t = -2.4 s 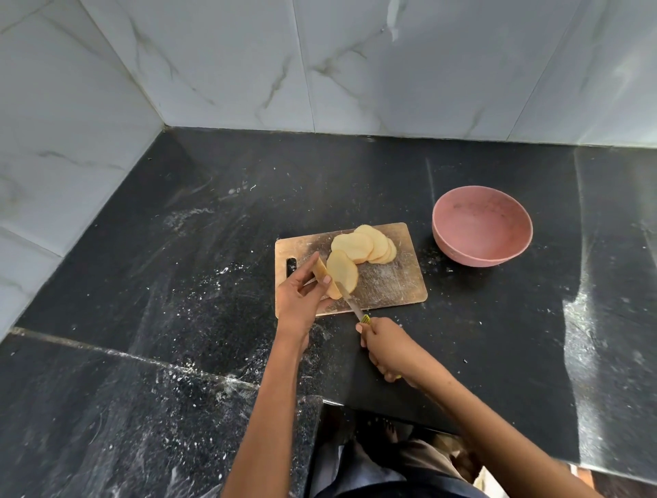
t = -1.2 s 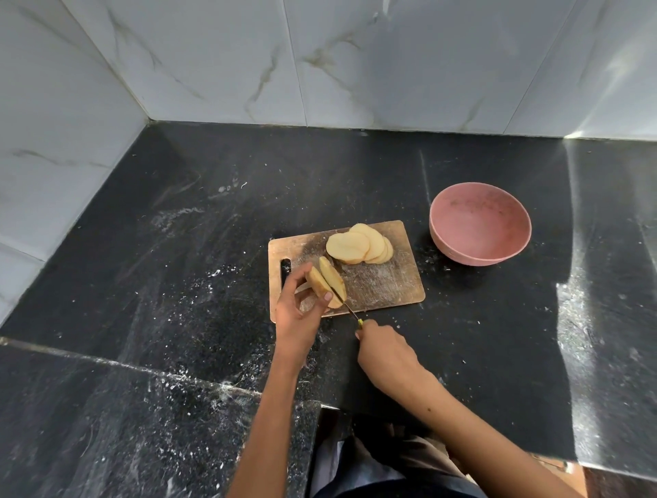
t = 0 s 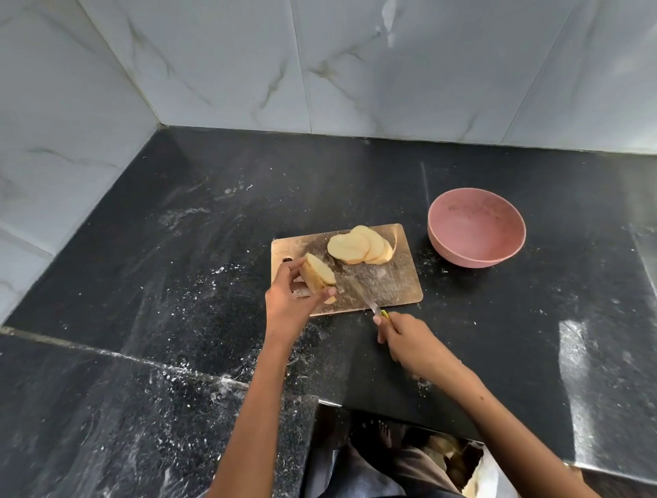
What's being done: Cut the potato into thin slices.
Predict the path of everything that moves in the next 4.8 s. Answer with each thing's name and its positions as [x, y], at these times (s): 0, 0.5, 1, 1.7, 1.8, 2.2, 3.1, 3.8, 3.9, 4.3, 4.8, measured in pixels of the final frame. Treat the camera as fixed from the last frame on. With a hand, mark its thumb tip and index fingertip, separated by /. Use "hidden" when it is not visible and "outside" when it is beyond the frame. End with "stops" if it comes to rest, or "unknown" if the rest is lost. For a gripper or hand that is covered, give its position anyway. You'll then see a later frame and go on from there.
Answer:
small knife with yellow-green handle: [371, 303] [372, 258] [342, 260] [339, 258] [340, 259] [335, 270] [332, 273] [334, 274] [333, 269] [335, 268] [333, 274]
potato: [316, 276] [338, 273] [324, 275] stops
left hand: [335, 290]/[306, 259] [356, 280]/[334, 249] [331, 272]/[314, 253] [336, 296]/[321, 252] [340, 298]/[319, 250] [343, 299]/[312, 255] [341, 290]/[309, 259] [345, 295]/[308, 261] stops
right hand: [377, 313]/[382, 339] [376, 272]/[377, 296] [339, 283]/[338, 282] [337, 278]/[336, 281] [337, 278]/[336, 282] [346, 287]/[346, 290] [337, 286]/[345, 293] [350, 294]/[349, 296] [348, 286]/[347, 290] [344, 280]/[348, 290] [339, 287]/[345, 295]

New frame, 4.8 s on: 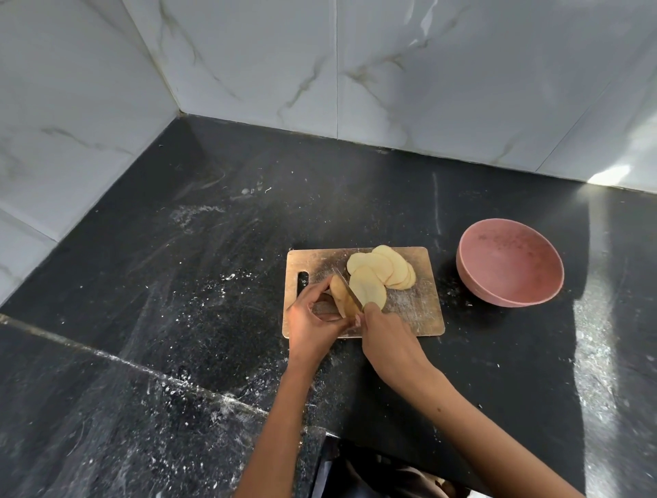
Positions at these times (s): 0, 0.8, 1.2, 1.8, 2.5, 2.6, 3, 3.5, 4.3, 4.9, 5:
small knife with yellow-green handle: [354, 299] [361, 311] [359, 309] [354, 304] [355, 306] [356, 308] [362, 321] [359, 320] [357, 317] [357, 326] [360, 327]
left hand: [359, 321]/[332, 278] [360, 325]/[335, 276] [357, 325]/[334, 280] [350, 303]/[333, 287] [346, 292]/[335, 283] [349, 292]/[335, 281] [348, 291]/[336, 282] [345, 293]/[333, 285] stops
right hand: [360, 314]/[365, 323] [364, 324]/[370, 334] [362, 323]/[367, 330] [354, 314]/[359, 320] [356, 320]/[360, 328] [358, 320]/[364, 329] [364, 335]/[373, 346] [368, 340]/[368, 342] [364, 336]/[363, 330] [362, 343]/[365, 340] [365, 340]/[367, 342]

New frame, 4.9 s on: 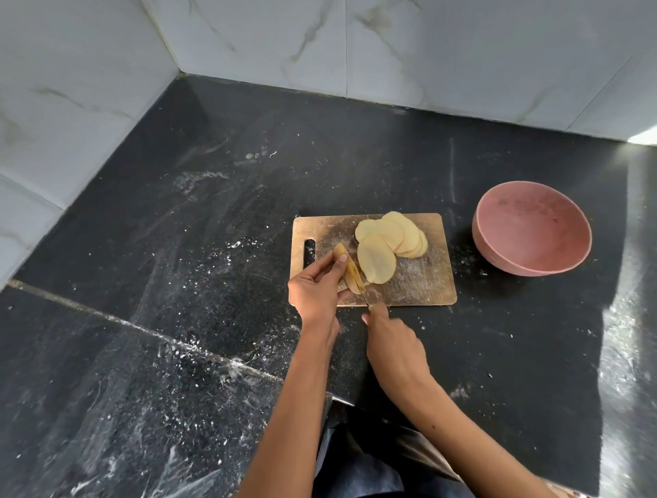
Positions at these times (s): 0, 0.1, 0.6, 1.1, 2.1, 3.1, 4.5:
small knife with yellow-green handle: [364, 295] [367, 296] [365, 283] [379, 300] [371, 285] [367, 286] [380, 301]
potato: [348, 269] [349, 267] [353, 268] [362, 268] [358, 258] [353, 253] [366, 257]
left hand: [348, 260]/[339, 252] [348, 260]/[339, 252] [354, 262]/[343, 256] [375, 270]/[346, 254] [368, 263]/[346, 246] [358, 259]/[346, 251] [376, 262]/[357, 259]
right hand: [370, 311]/[372, 309] [373, 308]/[375, 310] [371, 301]/[370, 299] [378, 306]/[383, 312] [380, 303]/[377, 298] [369, 302]/[370, 305] [382, 315]/[384, 320]

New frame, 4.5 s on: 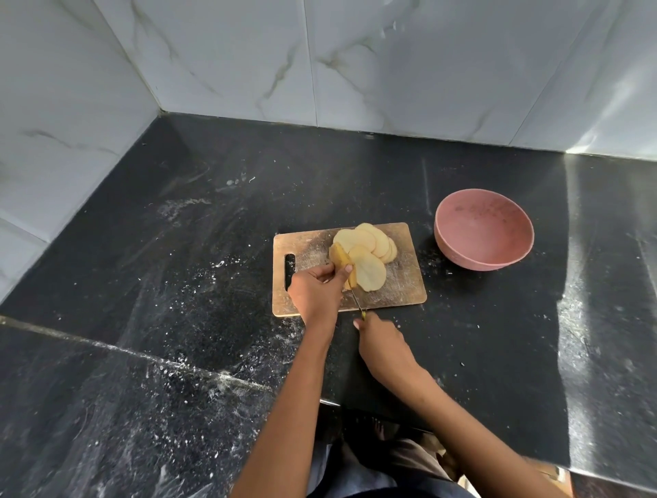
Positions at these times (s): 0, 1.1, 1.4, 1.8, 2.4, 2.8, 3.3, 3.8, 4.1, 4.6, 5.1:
small knife with yellow-green handle: [358, 305] [383, 288] [377, 277] [367, 276] [360, 278] [359, 284] [359, 287] [372, 306] [369, 298] [354, 261] [351, 255]
potato: [342, 266] [354, 269] [355, 269] [352, 267] [349, 271] [345, 271] [343, 268] [337, 269] [324, 281] [338, 277] [335, 269]
left hand: [351, 269]/[334, 268] [361, 267]/[344, 245] [354, 260]/[343, 245] [361, 262]/[345, 250] [354, 268]/[341, 252] [349, 274]/[342, 258] [346, 278]/[353, 269] [336, 273]/[329, 250] [325, 279]/[313, 256] [323, 281]/[328, 257] [355, 284]/[329, 247]
right hand: [360, 317]/[363, 323] [390, 300]/[400, 319] [383, 284]/[385, 310] [364, 278]/[369, 292] [366, 297]/[365, 297] [373, 304]/[367, 301] [367, 305]/[366, 302] [381, 324]/[385, 329] [367, 311]/[375, 324] [340, 286]/[350, 285] [341, 272]/[348, 280]

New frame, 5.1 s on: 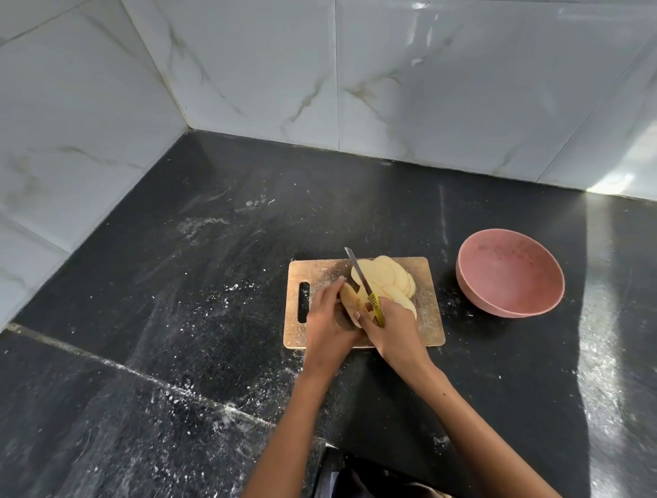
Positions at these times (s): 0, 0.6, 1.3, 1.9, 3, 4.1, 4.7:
small knife with yellow-green handle: [369, 291] [371, 306] [361, 317] [350, 317] [374, 357] [344, 312] [366, 351]
potato: [351, 304] [333, 311] [334, 319] stops
left hand: [371, 322]/[346, 280] [349, 319]/[327, 281] [343, 335]/[334, 297] [339, 331]/[332, 299] [342, 328]/[336, 301] [339, 332]/[331, 306] [338, 335]/[330, 308]
right hand: [357, 308]/[364, 317] [376, 323]/[383, 342] [367, 327]/[370, 344] [355, 323]/[360, 330] [379, 370]/[391, 385] [350, 330]/[354, 326] [372, 366]/[382, 372]

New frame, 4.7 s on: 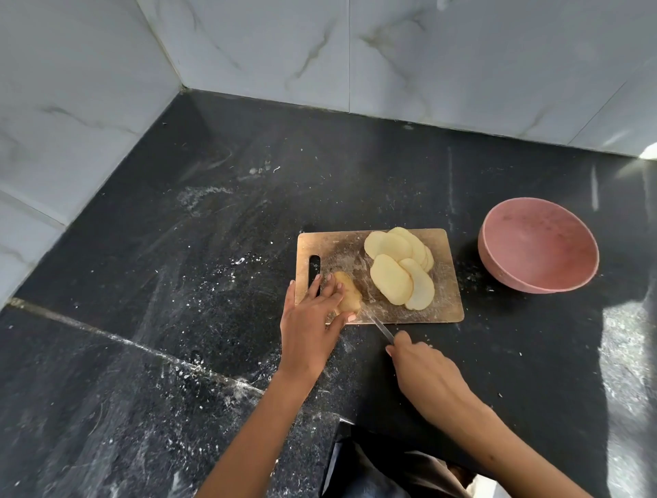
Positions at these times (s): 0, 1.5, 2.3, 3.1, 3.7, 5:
small knife with yellow-green handle: [381, 328] [357, 295] [382, 302] [351, 286] [350, 286] [376, 338]
right hand: [387, 343]/[397, 348] [369, 323]/[368, 313] [381, 310]/[386, 321] [364, 302]/[365, 303] [361, 307]/[360, 304] [390, 357]/[390, 364]

